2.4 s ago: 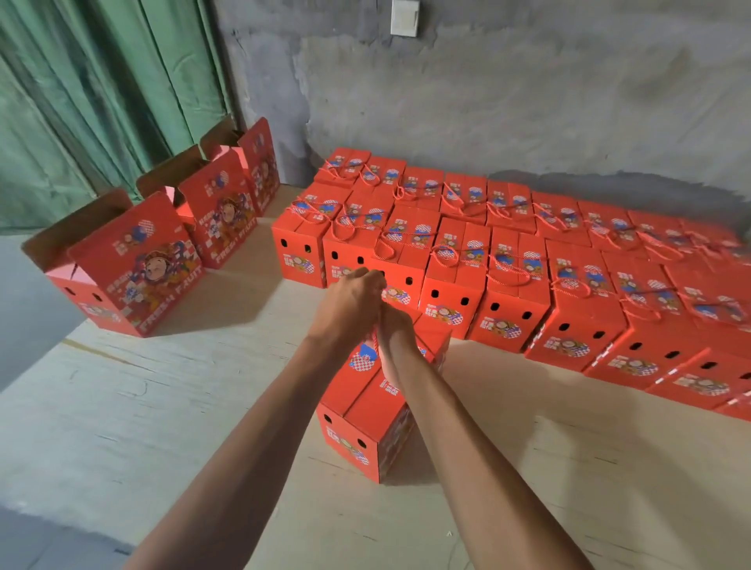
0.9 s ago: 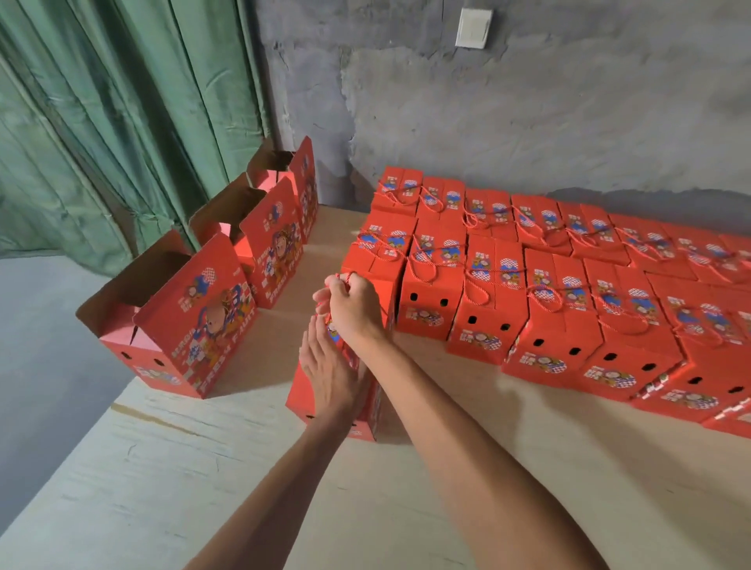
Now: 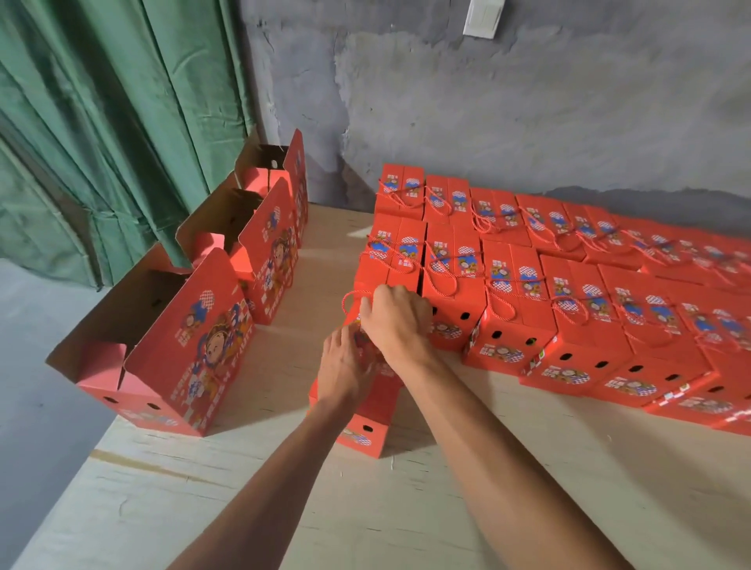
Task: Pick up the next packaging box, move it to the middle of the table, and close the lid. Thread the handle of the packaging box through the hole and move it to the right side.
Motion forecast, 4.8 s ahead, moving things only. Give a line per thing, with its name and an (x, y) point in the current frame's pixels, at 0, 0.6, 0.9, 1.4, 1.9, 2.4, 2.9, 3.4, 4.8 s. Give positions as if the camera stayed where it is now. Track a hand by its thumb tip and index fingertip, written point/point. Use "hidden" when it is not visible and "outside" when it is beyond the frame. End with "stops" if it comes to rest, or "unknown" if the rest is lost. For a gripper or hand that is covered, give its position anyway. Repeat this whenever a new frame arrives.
red fruit gift box with rope handles: (358, 388) (372, 368) stops
red fruit gift box with rope handles: (162, 350) (178, 352) (185, 355) (207, 381) (283, 489) outside (542, 542) (625, 498) (601, 481)
left hand: (370, 353)/(359, 339) (144, 287)/(140, 265) (113, 310)/(115, 304) (118, 357)/(114, 351) (197, 528)/(203, 534) outside outside outside (644, 475)/(618, 447)
right hand: (368, 293)/(381, 305) (179, 293)/(203, 308) (156, 315)/(209, 291) (213, 342)/(232, 321) (306, 470)/(295, 449) outside/(474, 517) (667, 509)/(677, 539) (724, 462)/(706, 452) outside

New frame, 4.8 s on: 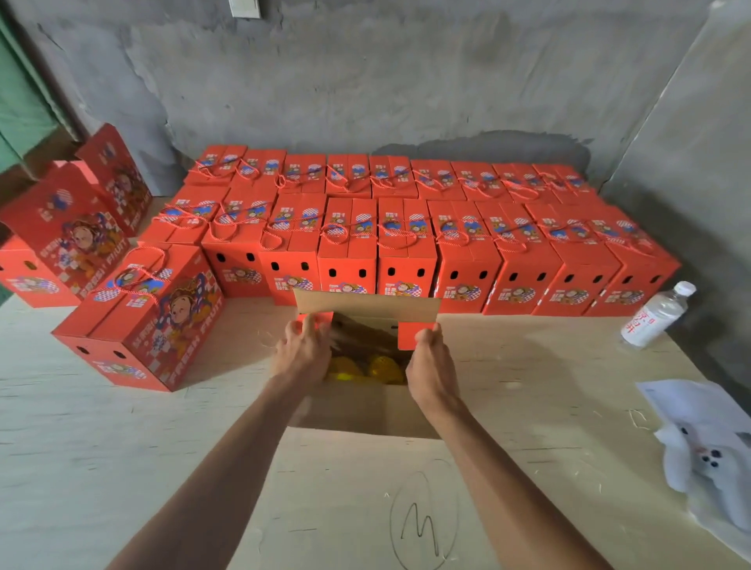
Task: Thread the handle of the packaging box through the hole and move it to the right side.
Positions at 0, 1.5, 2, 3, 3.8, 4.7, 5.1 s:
left hand: (323, 331)/(319, 320) (358, 350)/(337, 332) (356, 350)/(338, 328) (339, 349)/(301, 331) (328, 374)/(320, 348) (311, 411)/(308, 368) (323, 340)/(293, 324)
right hand: (422, 354)/(423, 335) (394, 349)/(418, 313) (396, 325)/(423, 316) (408, 342)/(409, 316) (407, 341)/(406, 319) (426, 405)/(422, 361) (404, 343)/(421, 314)

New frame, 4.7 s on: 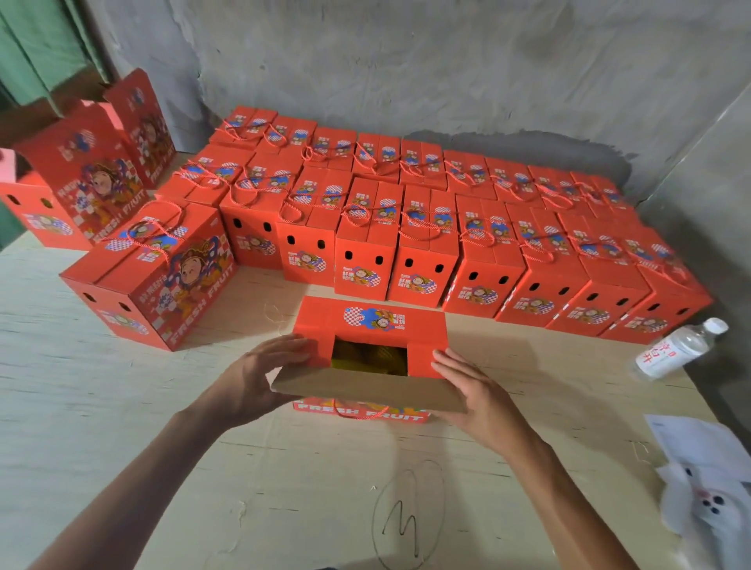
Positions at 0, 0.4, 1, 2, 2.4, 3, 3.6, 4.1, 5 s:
red fruit gift box with rope handles: (367, 358) (367, 361) (369, 360) (369, 357) (369, 358) (362, 357) (369, 360) (372, 359) (326, 374)
left hand: (311, 396)/(313, 351) (332, 324)/(303, 303) (344, 330)/(342, 328) (344, 321)/(341, 326) (347, 319)/(346, 310) (357, 323)/(348, 295) (343, 324)/(330, 324) (340, 320)/(306, 297) (289, 287)/(286, 283)
right hand: (429, 406)/(431, 361) (415, 340)/(437, 312) (411, 334)/(418, 335) (415, 331)/(415, 335) (403, 326)/(403, 322) (398, 324)/(398, 314) (375, 317)/(386, 302) (379, 319)/(388, 306) (363, 329)/(368, 331)

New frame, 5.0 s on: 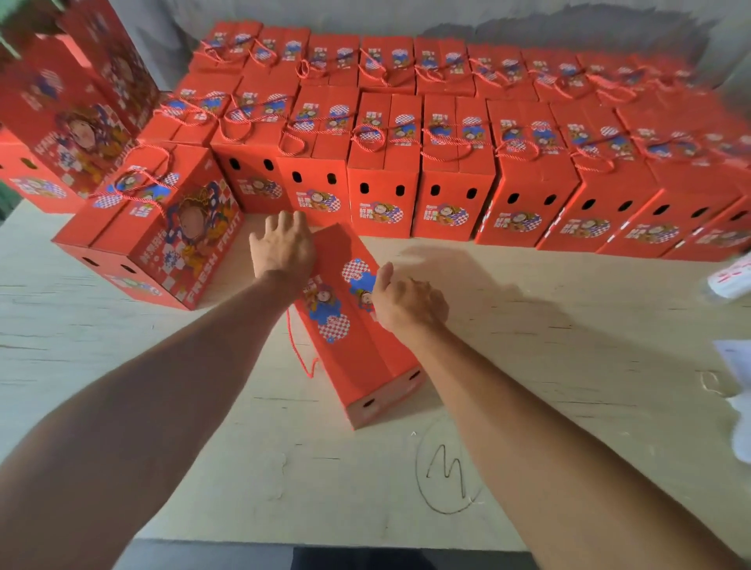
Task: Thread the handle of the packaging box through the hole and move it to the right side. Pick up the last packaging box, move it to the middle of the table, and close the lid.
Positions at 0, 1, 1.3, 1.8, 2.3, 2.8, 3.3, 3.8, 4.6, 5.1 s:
red fruit gift box with rope handles: (352, 323) (347, 338) (353, 337) (310, 338) (243, 259) (235, 235) (223, 229) (227, 208) stops
red fruit gift box with rope handles: (56, 129) (56, 129) (56, 129) (56, 129) (56, 129) (56, 129) (56, 129) (56, 129) (64, 142) outside
left hand: (299, 229)/(296, 226) (318, 300)/(284, 316) (294, 296)/(276, 329) (192, 190)/(239, 238) (167, 236)/(170, 216) (168, 222)/(170, 195) (140, 205)/(148, 190) outside outside outside
right hand: (389, 270)/(394, 272) (421, 332)/(420, 341) (414, 387)/(416, 395) (219, 264)/(196, 296) (186, 121)/(159, 138) (175, 141)/(162, 157) (120, 169)/(150, 183) outside (11, 101)/(10, 102) outside

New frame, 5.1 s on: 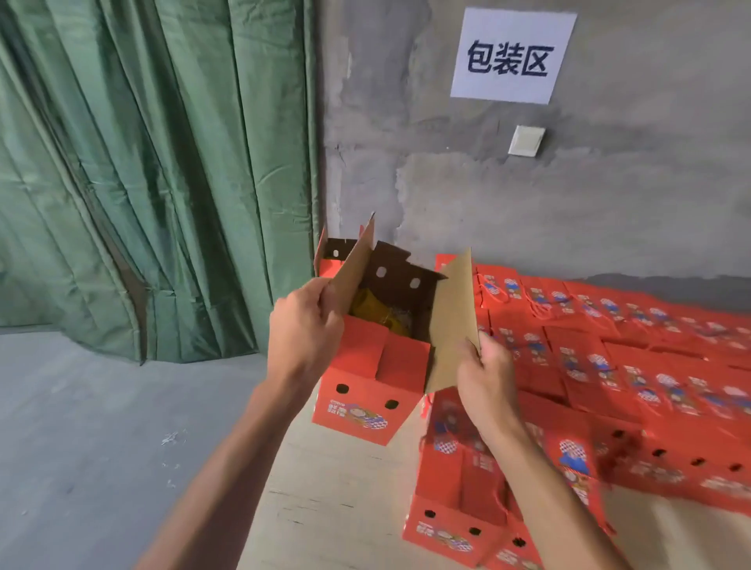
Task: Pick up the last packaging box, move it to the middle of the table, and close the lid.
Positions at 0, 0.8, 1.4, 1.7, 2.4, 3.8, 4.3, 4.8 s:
red fruit gift box with rope handles: (385, 347) outside outside outside outside outside outside outside
left hand: (321, 299)/(322, 317) outside outside outside outside outside outside outside
right hand: (465, 344)/(455, 351) outside outside outside outside outside outside outside

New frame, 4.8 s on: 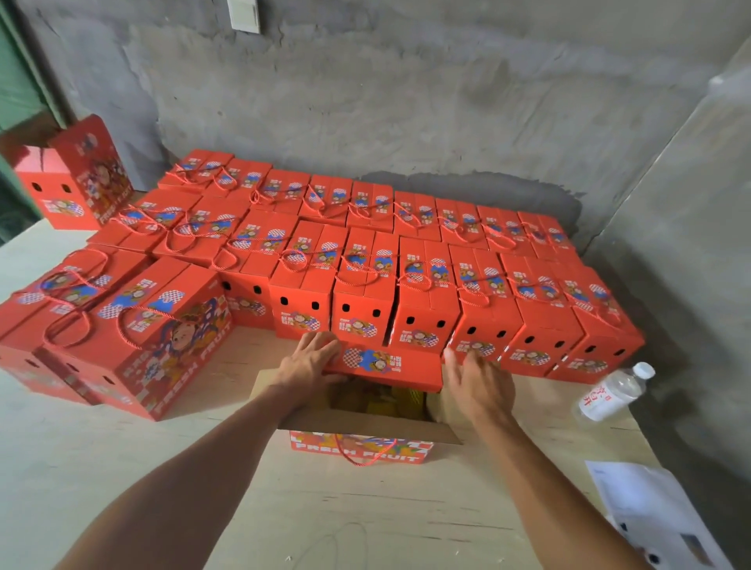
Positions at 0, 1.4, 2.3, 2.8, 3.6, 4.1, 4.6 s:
left hand: (347, 376)/(339, 348) (299, 373)/(293, 341) (299, 397)/(320, 394) (320, 380)/(291, 343) (346, 374)/(346, 376) (349, 375)/(352, 371) (368, 371)/(368, 342)
right hand: (448, 350)/(464, 375) (423, 380)/(434, 353) (442, 416)/(431, 407) (427, 396)/(453, 355) (401, 374)/(409, 381) (402, 373)/(411, 382) (399, 368)/(400, 344)

